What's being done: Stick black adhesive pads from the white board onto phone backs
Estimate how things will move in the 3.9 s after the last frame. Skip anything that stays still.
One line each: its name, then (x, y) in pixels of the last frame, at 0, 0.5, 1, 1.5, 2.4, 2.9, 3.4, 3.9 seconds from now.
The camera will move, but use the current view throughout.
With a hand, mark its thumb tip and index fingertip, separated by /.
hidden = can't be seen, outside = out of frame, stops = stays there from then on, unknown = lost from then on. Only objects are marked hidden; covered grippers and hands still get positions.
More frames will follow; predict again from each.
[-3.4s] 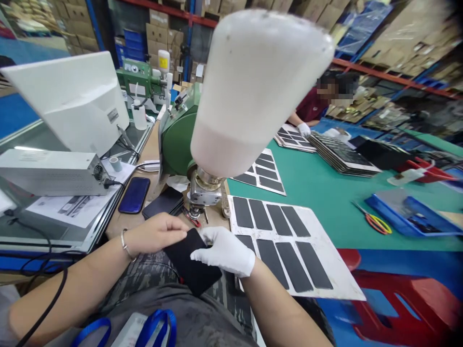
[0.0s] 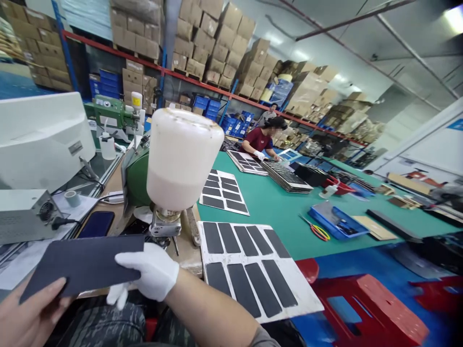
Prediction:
black phone back panel: (85, 265) (157, 290) (172, 283) (86, 304) (181, 251) (88, 273) (168, 295) (130, 286)
right hand: (117, 259)/(106, 276) (195, 264)/(175, 270) (188, 251)/(178, 240) (101, 263)/(96, 255) (198, 244)/(193, 242) (114, 261)/(106, 255) (165, 287)/(163, 277) (132, 261)/(130, 250)

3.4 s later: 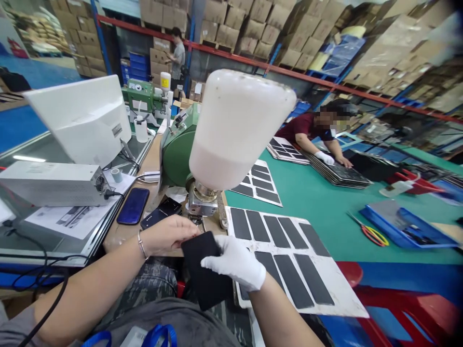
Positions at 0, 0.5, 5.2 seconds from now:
black phone back panel: (207, 270) (175, 256) hidden
left hand: (197, 230)/(199, 238) (150, 216)/(170, 218) (201, 248)/(204, 242)
right hand: (203, 263)/(200, 253) (176, 234)/(172, 224) unknown

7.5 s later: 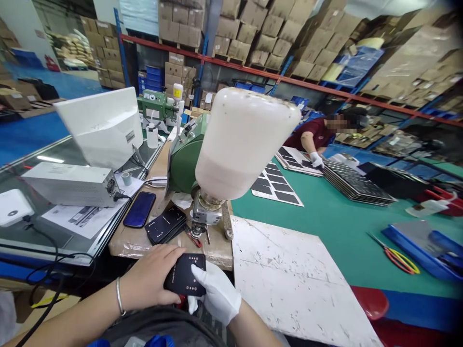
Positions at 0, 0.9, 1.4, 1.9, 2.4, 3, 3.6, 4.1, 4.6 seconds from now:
black phone back panel: (186, 275) (156, 232) (194, 274) (184, 266) (169, 275) (188, 265) (187, 267) (230, 243) (147, 236)
black phone back panel: hidden (71, 295) (151, 298) (150, 265) (133, 306) (151, 273) (139, 313) (173, 274) (60, 289)
left hand: (175, 299)/(187, 250) (136, 234)/(132, 249) (191, 252)/(194, 242) (185, 230)/(186, 232) (170, 249)/(174, 254) (187, 229)/(191, 227) (182, 278)/(186, 280) (208, 229)/(200, 243) (126, 227)/(122, 239)
right hand: (194, 264)/(184, 259) (175, 227)/(169, 237) (230, 238)/(207, 242) (197, 232)/(186, 224) (173, 252)/(181, 243) (197, 242)/(189, 229) (195, 244)/(206, 244) (246, 242)/(239, 237) (168, 236)/(164, 228)

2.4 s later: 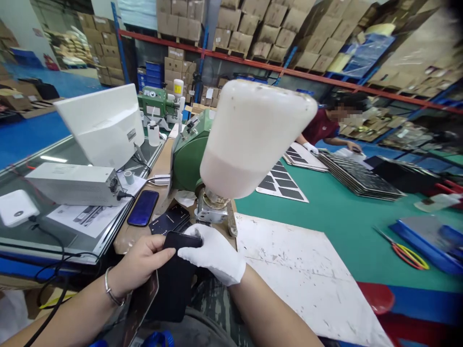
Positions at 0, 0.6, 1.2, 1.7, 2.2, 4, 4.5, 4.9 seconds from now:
black phone back panel: (176, 276) (195, 265) (194, 267) (237, 243) (153, 237) (258, 238) (248, 230) (248, 230)
black phone back panel: (141, 307) (158, 273) (147, 313) (179, 275) (68, 291) (168, 287) (189, 292) (236, 255)
left hand: (177, 249)/(180, 254) (192, 229)/(196, 226) (189, 278)/(193, 280) (214, 228)/(206, 242) (132, 227)/(127, 239) (190, 269)/(196, 276) (205, 271)/(206, 289) (216, 259)/(219, 261)
right hand: (179, 252)/(187, 243) (204, 242)/(195, 229) (202, 244)/(213, 244) (253, 242)/(246, 236) (174, 237)/(169, 228) (254, 231)/(254, 225) (211, 286)/(204, 259) (255, 251)/(246, 248)

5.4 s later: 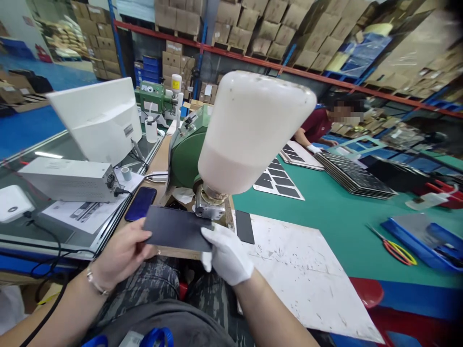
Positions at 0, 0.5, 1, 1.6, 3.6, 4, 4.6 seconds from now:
black phone back panel: (178, 229) (175, 240) (205, 239) (161, 229) (235, 239) (157, 228) (195, 274)
left hand: (155, 232)/(155, 237) (162, 245)/(165, 234) (191, 245)/(193, 239) (148, 233)/(153, 235) (215, 231)/(214, 241) (140, 222)/(135, 228) (190, 253)/(189, 264)
right hand: (204, 227)/(198, 240) (203, 248)/(191, 238) (229, 242)/(222, 243) (189, 231)/(180, 234) (254, 240)/(245, 232) (183, 228)/(176, 222) (196, 273)/(196, 259)

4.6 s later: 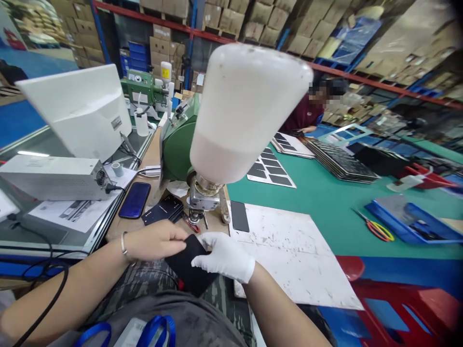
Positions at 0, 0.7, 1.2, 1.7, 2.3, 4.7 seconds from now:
black phone back panel: (192, 265) (168, 248) (245, 228) (263, 219) (261, 218) hidden
left hand: (186, 245)/(185, 256) (136, 212)/(158, 211) (154, 220)/(170, 222) (168, 220)/(173, 220) (170, 217)/(162, 212) unknown
right hand: (194, 264)/(193, 250) (168, 231)/(163, 219) (240, 225)/(236, 212) (261, 205)/(268, 201) (204, 251)/(204, 240) (174, 248)/(173, 249)

